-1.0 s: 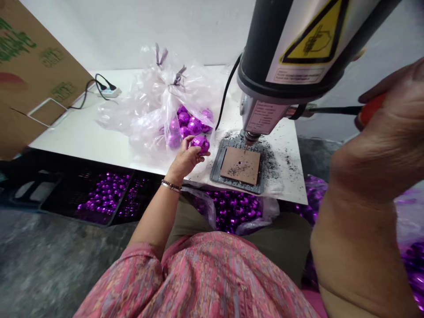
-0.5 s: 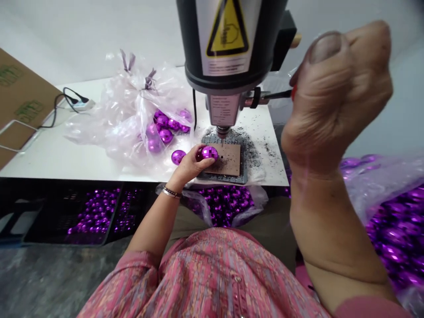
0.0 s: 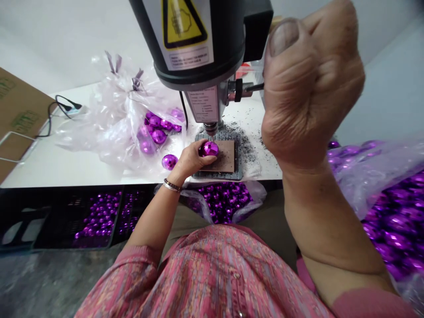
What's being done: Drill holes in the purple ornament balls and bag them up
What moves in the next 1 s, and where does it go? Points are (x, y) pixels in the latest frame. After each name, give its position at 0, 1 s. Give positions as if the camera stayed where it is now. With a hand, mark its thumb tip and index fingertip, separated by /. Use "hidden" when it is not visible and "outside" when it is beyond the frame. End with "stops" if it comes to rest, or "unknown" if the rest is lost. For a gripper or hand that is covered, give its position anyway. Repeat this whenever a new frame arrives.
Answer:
drill press feed lever with red knob: (258, 87) (252, 107)
left hand: (213, 157)/(209, 141) (220, 159)/(217, 141)
right hand: (292, 17)/(266, 66) (264, 112)/(259, 119)

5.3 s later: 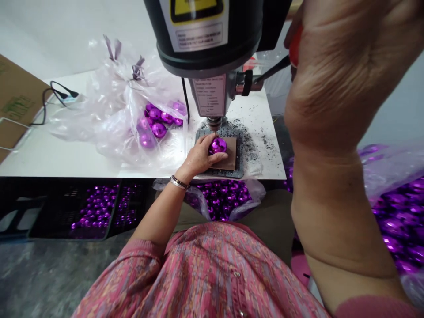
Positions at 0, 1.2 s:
drill press feed lever with red knob: (280, 66) (260, 111)
left hand: (224, 154)/(218, 135) (226, 153)/(219, 144)
right hand: outside/(266, 42) (263, 129)/(259, 127)

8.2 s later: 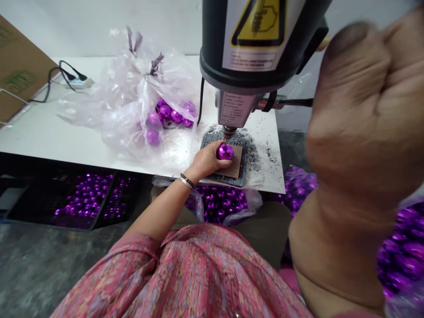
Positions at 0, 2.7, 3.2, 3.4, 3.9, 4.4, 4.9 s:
purple ornament ball: (154, 137) (154, 137) (155, 136) (172, 136) (200, 157) (209, 153) (217, 149)
left hand: (229, 162)/(225, 143) (195, 155)/(196, 146) (161, 141)/(156, 131) (173, 139)/(173, 128) (208, 164)/(200, 146) unknown

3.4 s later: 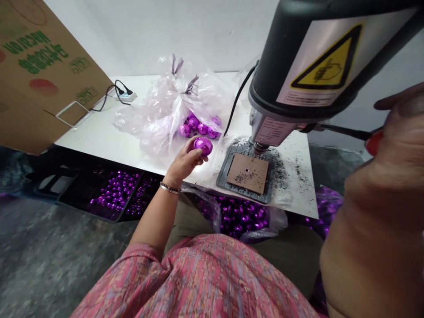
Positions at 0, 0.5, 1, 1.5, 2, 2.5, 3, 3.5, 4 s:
drill press feed lever with red knob: hidden (355, 133) (360, 133) (364, 133) (358, 132) (354, 136) (337, 143) (327, 146) (324, 149)
purple ornament ball: (203, 147) (227, 169) (236, 165) (244, 162) (249, 165) stops
left hand: (202, 149)/(202, 138) (233, 175)/(226, 157) unknown

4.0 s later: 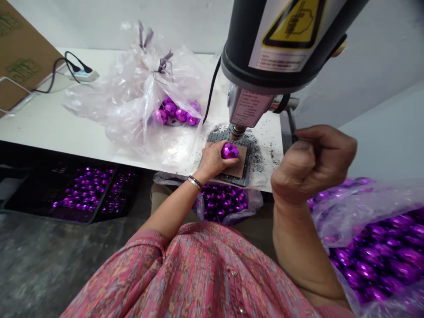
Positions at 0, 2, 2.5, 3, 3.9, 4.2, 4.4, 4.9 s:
drill press feed lever with red knob: (293, 126) hidden hidden (323, 99) (325, 96) (319, 98) (325, 97) (322, 99)
purple ornament ball: (161, 117) (161, 117) (159, 114) (173, 133) (219, 150) (221, 149) (222, 148) (227, 151)
left hand: (237, 160)/(230, 149) (163, 124)/(169, 116) (163, 127)/(164, 111) (175, 135)/(171, 122) (225, 162)/(217, 141) (226, 162)/(223, 141) (225, 161)/(225, 141) (230, 158)/(229, 140)

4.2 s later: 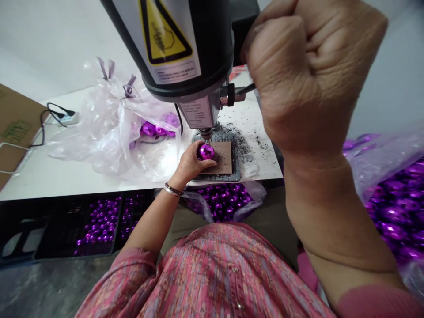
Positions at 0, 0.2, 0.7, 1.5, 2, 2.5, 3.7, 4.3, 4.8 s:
drill press feed lever with red knob: (249, 88) (249, 88) (250, 90) (245, 102) (240, 116) (241, 120) (255, 91) (250, 94) (246, 98)
purple ornament ball: hidden hidden hidden hidden hidden hidden (141, 133) (145, 128) (176, 154)
left hand: (214, 163)/(205, 144) (213, 162)/(207, 143) (215, 159)/(211, 141) (221, 161)/(215, 145) (220, 160)/(215, 146) (220, 159)/(216, 146) (175, 154)/(177, 147) (159, 140)/(150, 126) (185, 159)/(184, 146)

